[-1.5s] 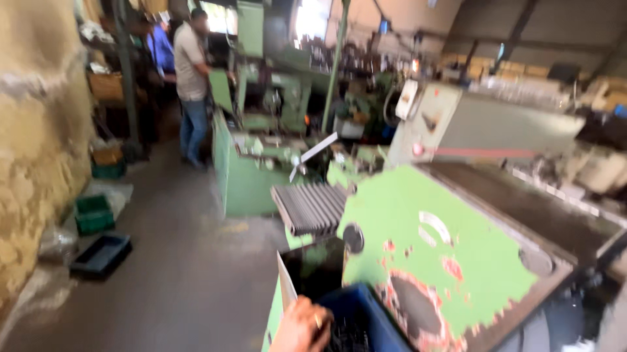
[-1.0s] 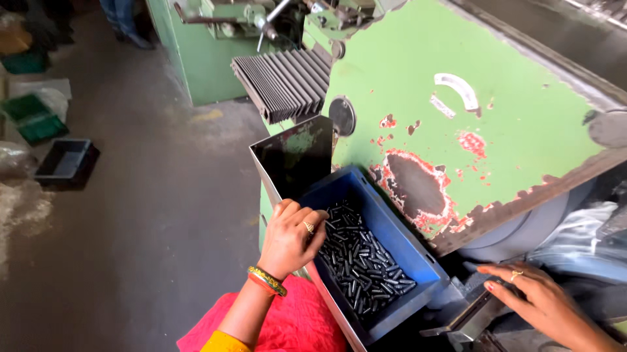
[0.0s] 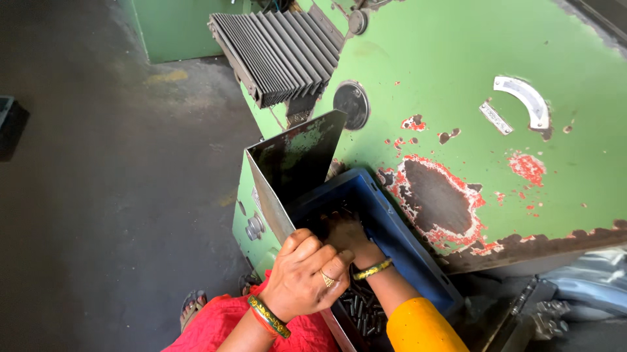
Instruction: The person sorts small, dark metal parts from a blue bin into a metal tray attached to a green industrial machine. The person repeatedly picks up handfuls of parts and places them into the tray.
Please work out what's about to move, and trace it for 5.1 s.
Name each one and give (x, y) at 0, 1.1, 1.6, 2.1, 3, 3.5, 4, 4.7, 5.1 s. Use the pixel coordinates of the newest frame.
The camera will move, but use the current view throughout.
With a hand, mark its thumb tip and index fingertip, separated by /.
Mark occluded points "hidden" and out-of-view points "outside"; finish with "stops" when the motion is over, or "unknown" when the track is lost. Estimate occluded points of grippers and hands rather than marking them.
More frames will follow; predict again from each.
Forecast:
left hand: (344, 267)/(349, 254) (345, 271)/(349, 258) (349, 271)/(352, 256) (350, 262)/(354, 253) (349, 262)/(350, 249) (343, 260)/(347, 246) (337, 279)/(336, 268) (314, 264)/(314, 252) (312, 268)/(317, 255)
right hand: (319, 234)/(319, 212) (375, 307)/(374, 302) (306, 230)/(310, 222) (328, 268)/(333, 264) (328, 244)/(318, 216) (342, 246)/(343, 234) (382, 305)/(371, 287) outside/(430, 329) (456, 331)/(446, 331)

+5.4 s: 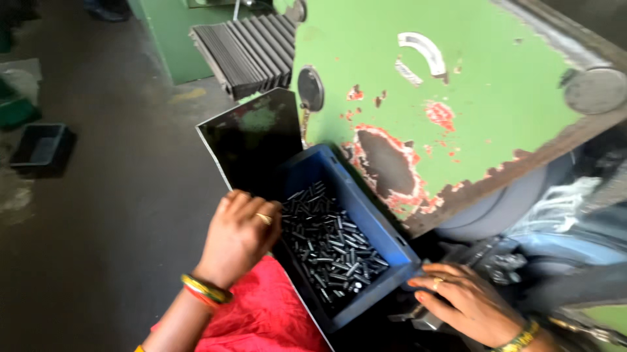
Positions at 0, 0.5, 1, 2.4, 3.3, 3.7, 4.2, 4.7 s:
small dark metal pin: hidden hidden hidden hidden (443, 308) (448, 293) hidden hidden
left hand: (278, 219)/(278, 210) (344, 273)/(347, 263) (357, 271)/(360, 260) (356, 299)/(363, 288) (431, 318)/(437, 303) (436, 298)/(438, 289) (354, 240)/(358, 233) (334, 280)/(341, 268)
right hand: (421, 297)/(411, 280) (417, 296)/(409, 281) (445, 272)/(441, 257) (469, 276)/(469, 275) (468, 272)/(451, 264) (459, 279)/(446, 262) (443, 282)/(437, 271) (446, 280)/(440, 272)

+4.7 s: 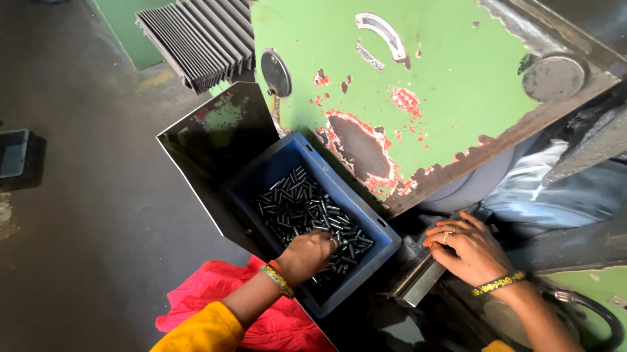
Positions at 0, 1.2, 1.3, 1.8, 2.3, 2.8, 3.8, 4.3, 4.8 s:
small dark metal pin: hidden hidden hidden (367, 243) (425, 264) hidden hidden hidden hidden
small dark metal pin: hidden hidden hidden hidden hidden (366, 242) (427, 262) hidden hidden
left hand: (326, 260)/(332, 248) (326, 238)/(331, 236) (323, 236)/(328, 233) (365, 241)/(363, 237) (408, 262)/(420, 257) (348, 249)/(359, 243) (420, 262)/(430, 255) (348, 244)/(356, 238) (365, 245)/(369, 239)

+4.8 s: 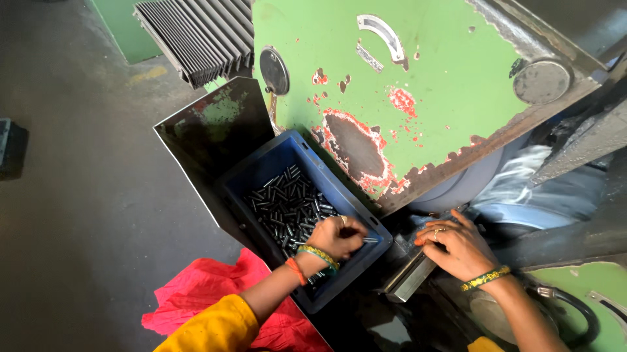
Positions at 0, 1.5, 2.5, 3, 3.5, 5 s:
left hand: (357, 241)/(360, 236) (374, 254)/(376, 245) (337, 247)/(340, 241) (374, 246)/(373, 236) (397, 249)/(412, 237) (406, 258)/(412, 250)
right hand: (425, 249)/(418, 243) (424, 244)/(418, 239) (423, 249)/(417, 243) (424, 243)/(419, 238) (417, 254)/(413, 237) (426, 238)/(417, 230)

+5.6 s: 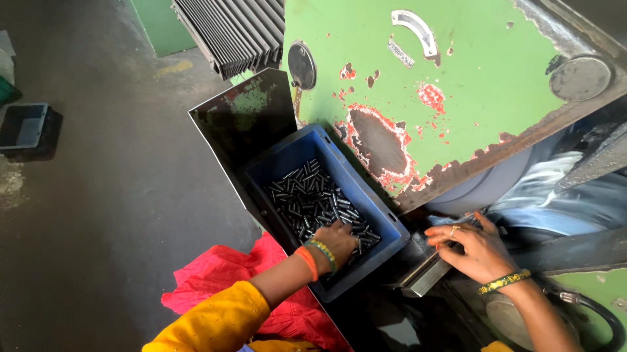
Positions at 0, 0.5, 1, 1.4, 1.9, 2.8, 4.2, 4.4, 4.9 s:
left hand: (345, 248)/(353, 242) (365, 260)/(367, 251) (427, 246)/(423, 235) (364, 237)/(364, 231) (346, 238)/(345, 234) (420, 253)/(424, 236) (424, 254)/(435, 247) (391, 234)/(401, 225) (337, 240)/(338, 237)

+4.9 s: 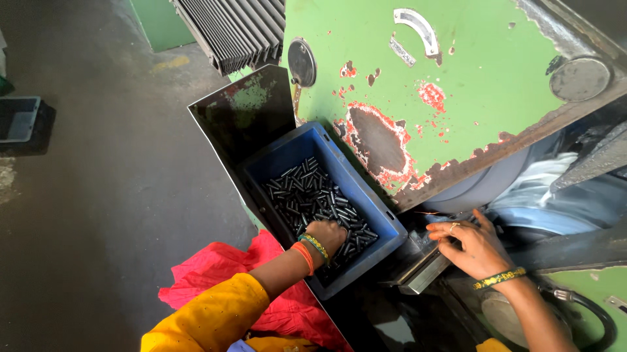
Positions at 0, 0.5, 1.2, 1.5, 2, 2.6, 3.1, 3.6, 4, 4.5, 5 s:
left hand: (335, 238)/(336, 235) (415, 258)/(413, 248) (335, 222)/(340, 216) (319, 230)/(322, 225) (353, 232)/(354, 227) (428, 253)/(433, 245) (329, 248)/(334, 238) (421, 260)/(417, 250) (410, 240)/(429, 232) (326, 240)/(332, 227) (371, 237)/(372, 228)

